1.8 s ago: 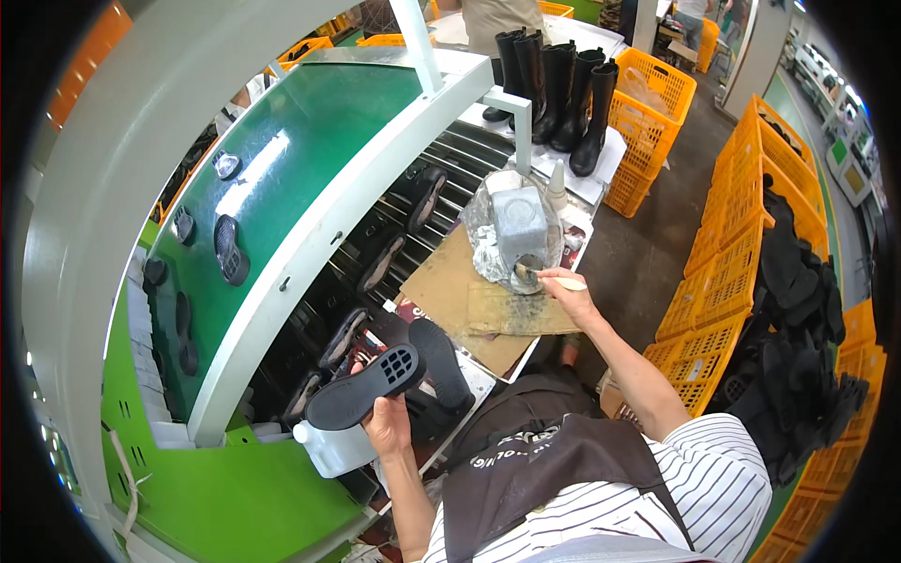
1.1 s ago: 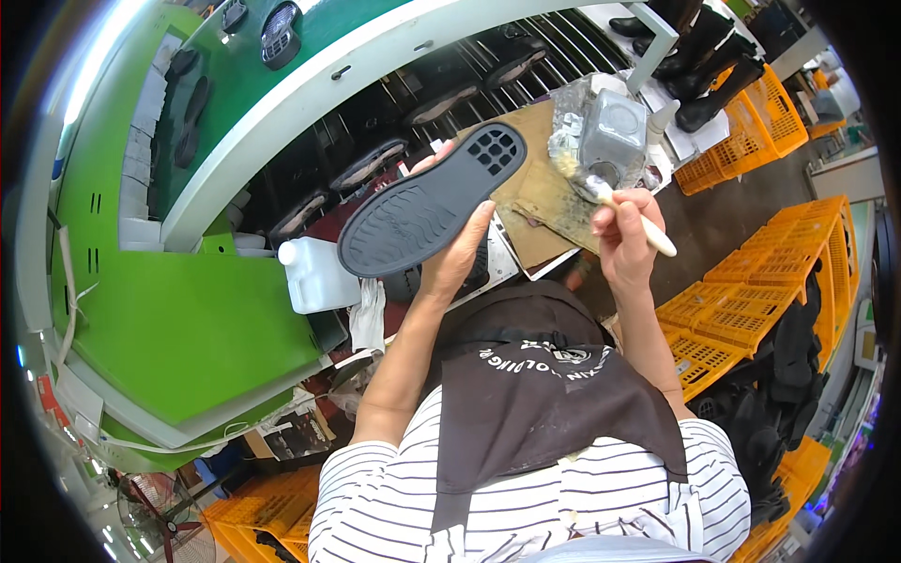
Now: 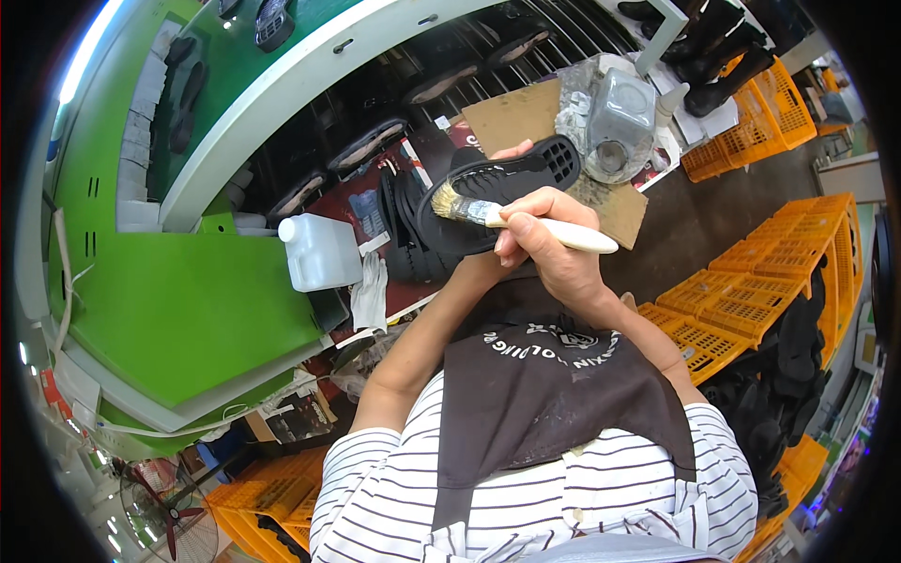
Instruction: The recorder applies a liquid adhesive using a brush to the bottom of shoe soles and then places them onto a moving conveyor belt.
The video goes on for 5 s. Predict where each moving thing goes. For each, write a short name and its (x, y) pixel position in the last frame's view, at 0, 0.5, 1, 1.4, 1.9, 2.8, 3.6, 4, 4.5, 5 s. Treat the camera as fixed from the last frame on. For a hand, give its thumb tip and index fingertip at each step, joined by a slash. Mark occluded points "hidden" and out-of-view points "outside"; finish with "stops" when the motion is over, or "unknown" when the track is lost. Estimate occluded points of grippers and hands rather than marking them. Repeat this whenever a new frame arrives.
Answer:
white-handled glue brush: (521, 221) (545, 180) (556, 150) (541, 184) (524, 229) (513, 249) (585, 206) (524, 251) (568, 184) (511, 250)
black shoe sole: (496, 196) (518, 215) (505, 221) (487, 221) (463, 202) (482, 252) (470, 241) (472, 230) (482, 239) (469, 222)
left hand: (539, 200)/(525, 153) (543, 274)/(540, 227) (485, 241)/(512, 216) (437, 209)/(494, 215) (422, 188)/(472, 188) (487, 218)/(506, 248) (452, 203)/(489, 236) (445, 191)/(483, 219) (446, 212)/(493, 230) (423, 212)/(468, 218)
right hand: (516, 216)/(507, 216) (536, 175)/(524, 178) (542, 145)/(534, 148) (532, 181)/(521, 183) (511, 231)/(503, 231) (515, 276)/(507, 261) (585, 232)/(571, 230) (538, 271)/(514, 269) (553, 188)/(547, 179) (510, 265)/(499, 260)

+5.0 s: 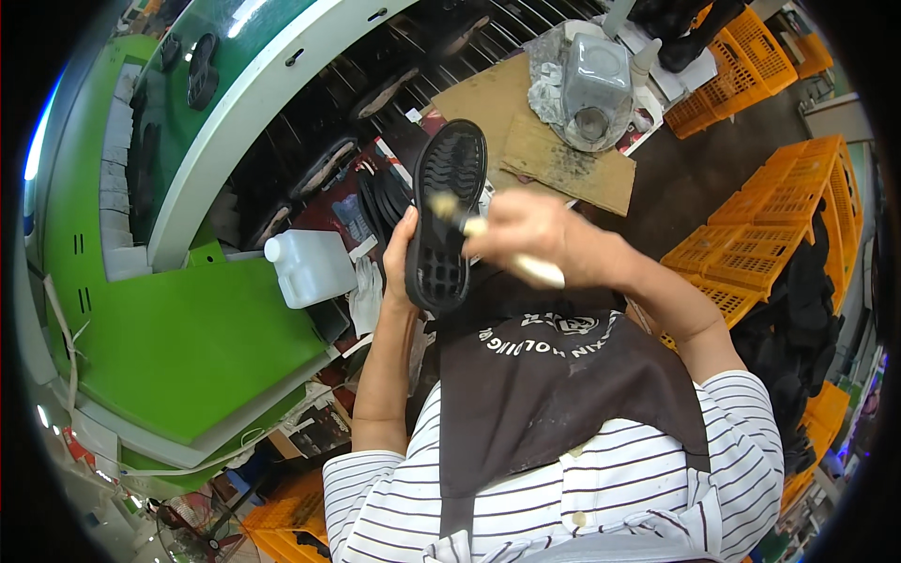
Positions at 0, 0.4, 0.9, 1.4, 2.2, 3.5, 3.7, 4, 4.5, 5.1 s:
white-handled glue brush: (496, 238) (531, 150) (494, 193) (594, 144) (577, 156) (577, 155) (603, 138) (629, 123) (622, 123) (630, 136)
black shoe sole: (446, 215) (455, 227) (444, 207) (393, 137) (262, 3) stops
left hand: (402, 210)/(448, 210) (416, 216)/(469, 224) (406, 206)/(449, 200) (331, 141)/(415, 121) (558, 507)/(515, 549) (556, 501)/(568, 497) (556, 477)/(565, 472) (529, 478)/(612, 472) (492, 199)/(443, 174) (451, 200)/(425, 179)
right hand: (497, 253)/(484, 249) (517, 163)/(505, 157) (485, 220)/(473, 213) (589, 148)/(573, 140) (569, 154)/(552, 148) (576, 149)/(562, 142) (592, 130)/(582, 127) (625, 106)/(616, 116) (612, 107)/(609, 123) (624, 123)/(616, 127)

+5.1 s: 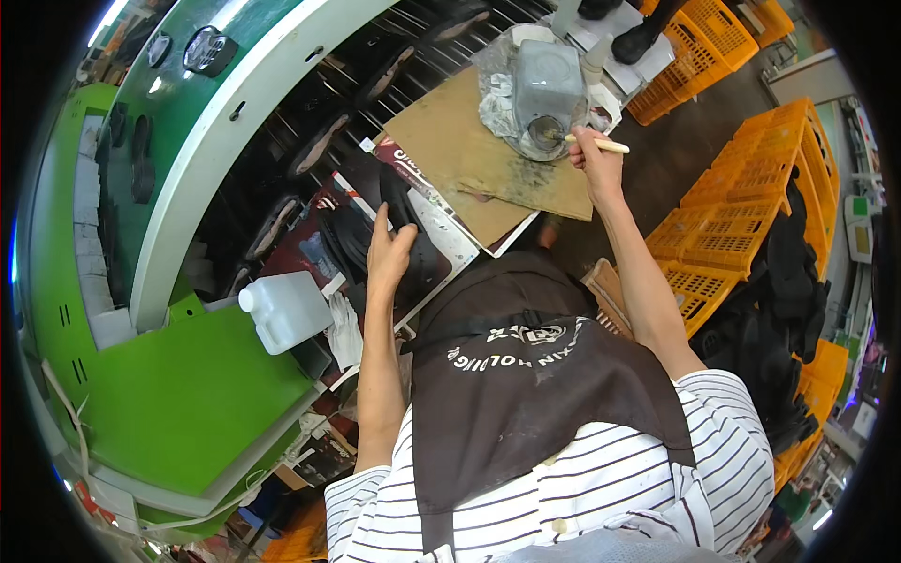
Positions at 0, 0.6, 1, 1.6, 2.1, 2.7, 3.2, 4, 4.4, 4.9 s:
white-handled glue brush: (587, 141) (586, 143) (568, 166) (557, 132) (543, 94) (541, 14) (575, 77) (567, 106) (574, 95) (512, 172)
black shoe sole: hidden (400, 200) (443, 178) (462, 115) (429, 96) outside (512, 63) (422, 150) (369, 175) (375, 196)
black shoe sole: (400, 214) (411, 199) (452, 184) (440, 142) (394, 132) (458, 72) (382, 217) (367, 224) stops
left hand: (413, 229)/(386, 209) (417, 212)/(389, 196) (448, 192)/(456, 176) (513, 157)/(515, 128) (459, 134)/(483, 98) (433, 53)/(456, 44) (381, 212)/(383, 211) (400, 155)/(441, 128) (424, 182)/(382, 130) (447, 177)/(390, 136)
right hand: (579, 128)/(573, 133) (577, 135)/(570, 134) (552, 161)/(544, 150) (505, 193)/(539, 140) (482, 154)/(524, 111) (488, 18)/(533, 3) (531, 101)/(561, 76) (530, 113)/(538, 106) (622, 80)/(569, 88) (507, 181)/(496, 154)

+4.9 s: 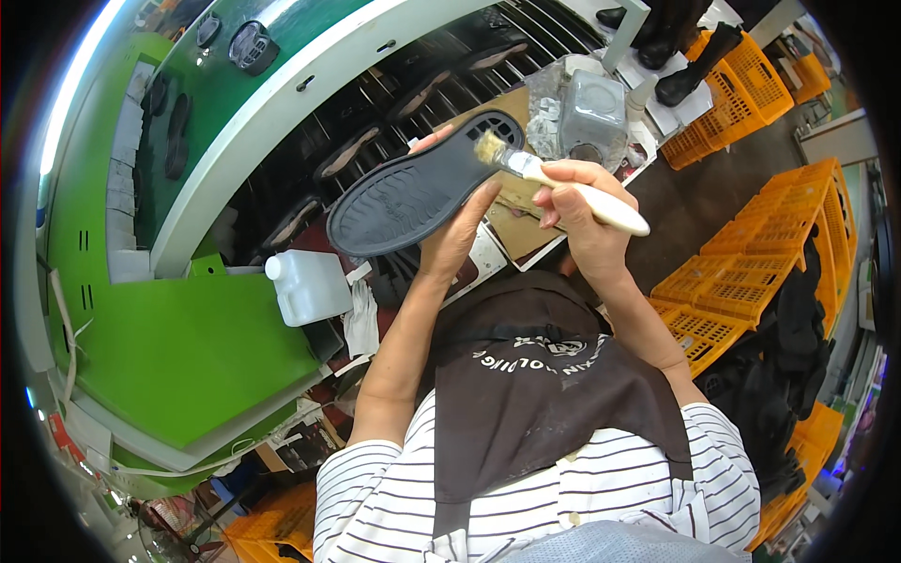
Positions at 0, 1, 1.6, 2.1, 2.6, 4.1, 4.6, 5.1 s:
white-handled glue brush: (559, 183) (493, 225) (512, 180) (524, 157) (524, 189) (495, 266) (567, 227) (561, 201)
black shoe sole: (425, 187) (466, 202) (488, 194) (486, 225) (468, 240) (488, 274) (461, 254) (464, 258)
left hand: (495, 181)/(448, 135) (526, 211)/(493, 153) (531, 260)/(523, 207) (486, 274)/(501, 227) (436, 257)/(493, 245) (482, 250)/(503, 274) (427, 223)/(473, 250) (420, 229)/(485, 250)
right hand: (555, 190)/(546, 165) (475, 229)/(474, 212) (500, 180)/(495, 170) (510, 150)/(501, 149) (509, 186)/(500, 189) (504, 293)/(491, 283) (569, 243)/(557, 242) (546, 212)/(533, 205)

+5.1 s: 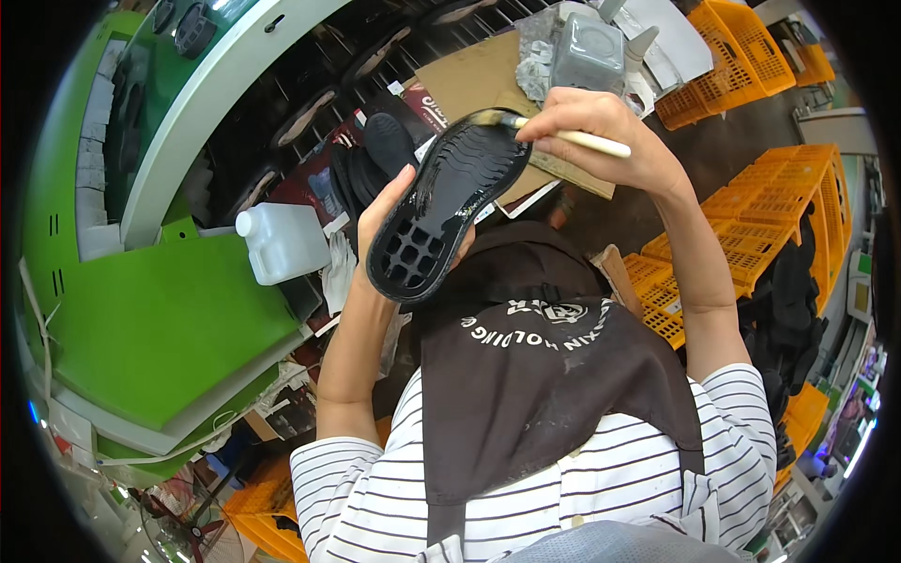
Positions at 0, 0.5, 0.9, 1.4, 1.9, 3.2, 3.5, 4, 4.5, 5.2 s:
white-handled glue brush: (560, 134) (512, 155) (533, 110) (616, 119) (597, 133) (620, 105) (626, 109) (613, 119) (610, 124) (545, 138)
black shoe sole: (449, 201) (443, 183) (452, 185) outside hidden outside stops
black shoe sole: (390, 146) (390, 146) (390, 146) (390, 146) (390, 146) (396, 135) (406, 135) (400, 116) (406, 117) (454, 125)
left hand: (399, 164)/(472, 186) (400, 167)/(462, 178) (408, 174)/(471, 191) outside (411, 108)/(364, 88) (414, 164)/(373, 149) (383, 149)/(402, 136) (391, 153)/(415, 116) (455, 143)/(426, 90) (524, 137)/(470, 80)
right hand: (543, 145)/(528, 137) (498, 174)/(487, 167) (515, 126)/(502, 121) (602, 127)/(591, 116) (589, 135)/(580, 127) (628, 89)/(611, 101) (634, 95)/(618, 104) (608, 107)/(601, 109) (605, 115)/(599, 113) (543, 136)/(530, 129)

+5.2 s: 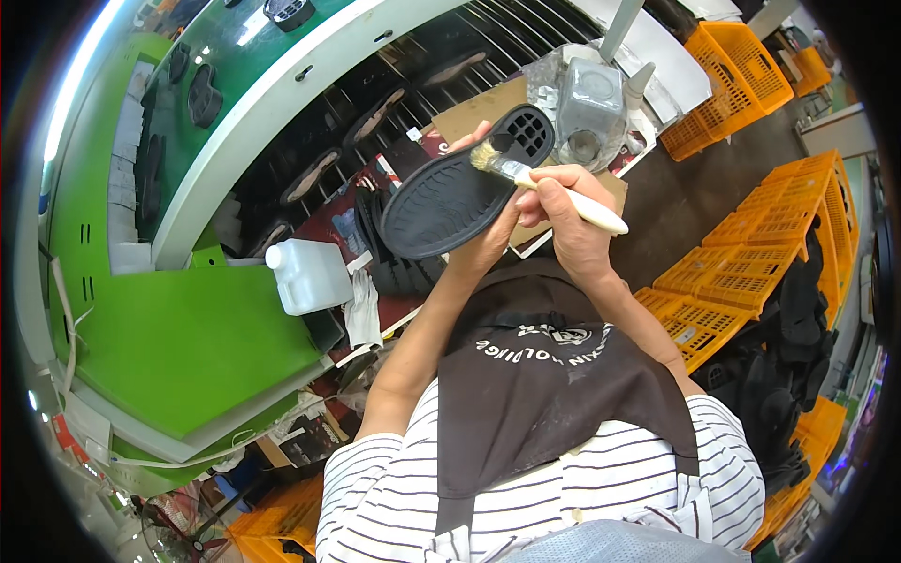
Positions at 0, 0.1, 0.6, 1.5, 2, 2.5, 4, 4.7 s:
white-handled glue brush: (546, 186) (537, 194) (513, 212) (535, 172) (508, 225) (506, 253) (531, 237) (543, 200)
black shoe sole: (466, 184) (472, 184) (496, 196) (480, 214) (452, 201) (453, 220) (470, 242) (460, 232)
left hand: (529, 185)/(480, 135) (536, 192)/(485, 138) (552, 237)/(533, 182) (429, 201)/(498, 215) (405, 178)/(468, 181) (430, 175)/(480, 178) (431, 199)/(493, 225) (423, 207)/(479, 217)
right hand: (544, 184)/(533, 178) (532, 191)/(521, 186) (506, 205)/(493, 202) (522, 170)/(511, 168) (492, 228)/(481, 223) (493, 259)/(482, 257) (544, 258)/(523, 255) (531, 208)/(517, 207)

